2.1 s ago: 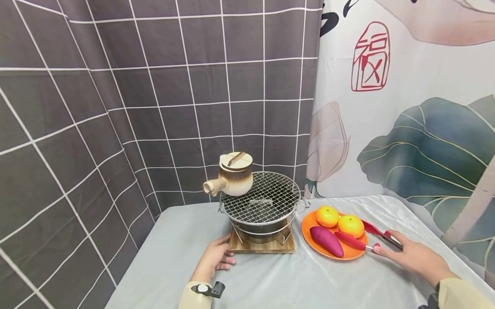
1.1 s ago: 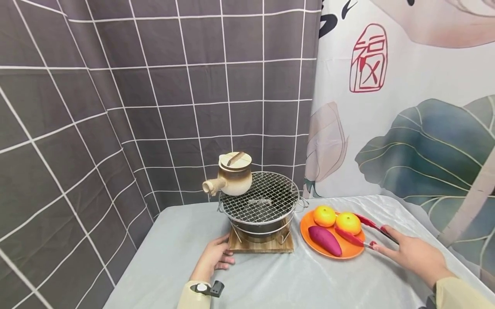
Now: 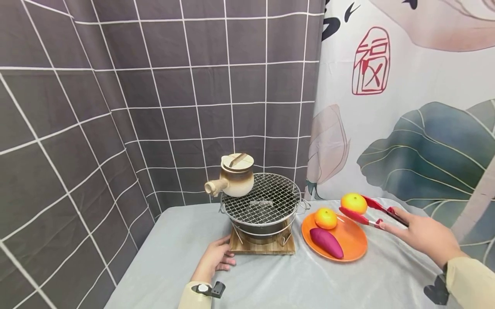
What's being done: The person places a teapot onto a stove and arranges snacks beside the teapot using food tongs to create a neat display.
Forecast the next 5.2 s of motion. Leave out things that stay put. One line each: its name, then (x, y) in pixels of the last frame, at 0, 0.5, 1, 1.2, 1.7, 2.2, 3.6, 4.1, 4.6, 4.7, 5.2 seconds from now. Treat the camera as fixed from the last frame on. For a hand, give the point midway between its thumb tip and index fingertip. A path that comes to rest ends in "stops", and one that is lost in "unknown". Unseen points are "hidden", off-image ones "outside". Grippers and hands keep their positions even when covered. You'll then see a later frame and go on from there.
red-tipped food tongs: (381, 217) (372, 198) (354, 189) (349, 186) (330, 180) (315, 178) (292, 184) (290, 185) (291, 184) (292, 184) (298, 183)
orange: (353, 204) (344, 188) (329, 179) (324, 176) (308, 171) (293, 170) (270, 178) stops
right hand: (396, 219) (385, 201) (365, 189) (360, 185) (340, 179) (323, 176) (297, 181) (296, 181) (297, 181) (298, 181) (306, 181)

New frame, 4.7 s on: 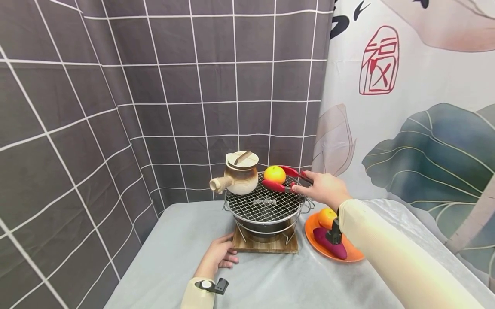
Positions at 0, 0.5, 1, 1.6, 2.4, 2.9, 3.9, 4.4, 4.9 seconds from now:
red-tipped food tongs: (296, 183) (303, 182) (316, 185) (343, 191) (356, 215) (356, 224) (355, 229) (354, 229) (357, 225)
right hand: (302, 180) (311, 180) (326, 183) (354, 191) (369, 216) (368, 224) (364, 230) (365, 230) (367, 225)

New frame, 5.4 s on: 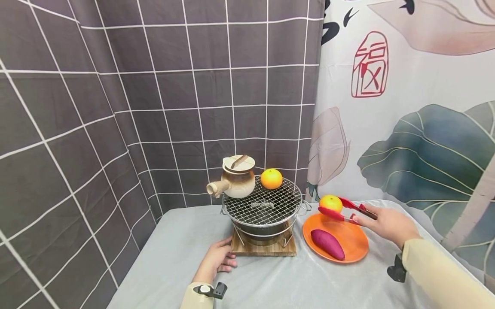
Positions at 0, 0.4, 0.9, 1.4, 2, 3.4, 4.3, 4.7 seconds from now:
red-tipped food tongs: (354, 215) (354, 207) (350, 198) (343, 193) (329, 192) (310, 198) (311, 198) (316, 197)
orange: (331, 205) (330, 198) (324, 189) (317, 185) (304, 186) (283, 193) stops
right hand: (364, 215) (364, 207) (361, 198) (355, 192) (341, 191) (319, 196) (322, 196) (327, 195)

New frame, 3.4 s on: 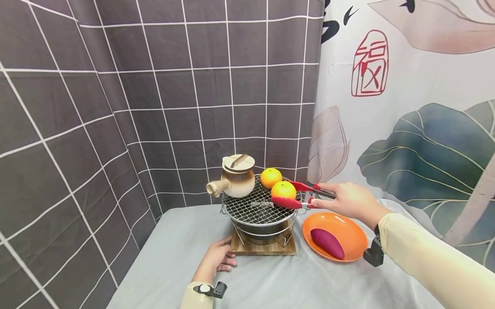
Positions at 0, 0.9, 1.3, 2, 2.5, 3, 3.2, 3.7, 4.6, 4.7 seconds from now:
red-tipped food tongs: (309, 197) (311, 197) (315, 196) (335, 199) (351, 209) (357, 223) (357, 230) (356, 242) (357, 248) (357, 249)
right hand: (319, 195) (322, 195) (327, 194) (347, 198) (364, 209) (371, 224) (371, 229) (368, 240) (368, 247) (368, 249)

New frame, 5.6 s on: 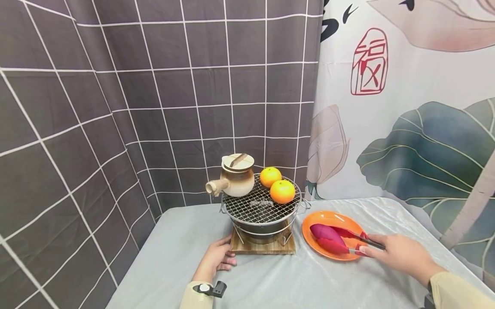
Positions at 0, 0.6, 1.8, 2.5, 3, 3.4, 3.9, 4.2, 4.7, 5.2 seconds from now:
red-tipped food tongs: (357, 245) (360, 221) (344, 179) (315, 180) (294, 184) (283, 197) (279, 205) (280, 205) (279, 203) (280, 201)
purple sweet potato: (328, 238) (332, 214) (312, 171) (284, 175) (264, 180) (252, 194) (250, 204) stops
right hand: (369, 245) (373, 222) (356, 178) (328, 178) (305, 183) (291, 194) (287, 203) stops

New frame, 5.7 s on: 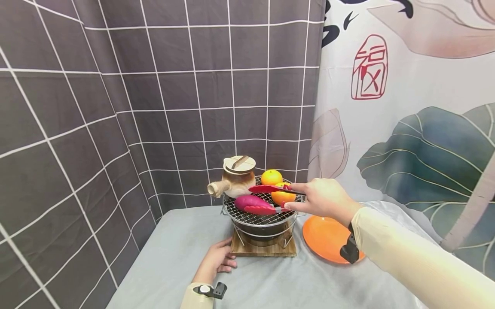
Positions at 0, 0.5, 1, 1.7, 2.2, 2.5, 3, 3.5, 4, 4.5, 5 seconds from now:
red-tipped food tongs: (281, 200) (288, 191) (306, 181) (353, 172) (377, 175) (388, 179) (398, 193) (404, 215) (402, 230) (400, 237) (400, 239)
right hand: (290, 198) (298, 188) (319, 179) (367, 173) (394, 175) (407, 180) (419, 196) (422, 218) (416, 238) (414, 244) (417, 249)

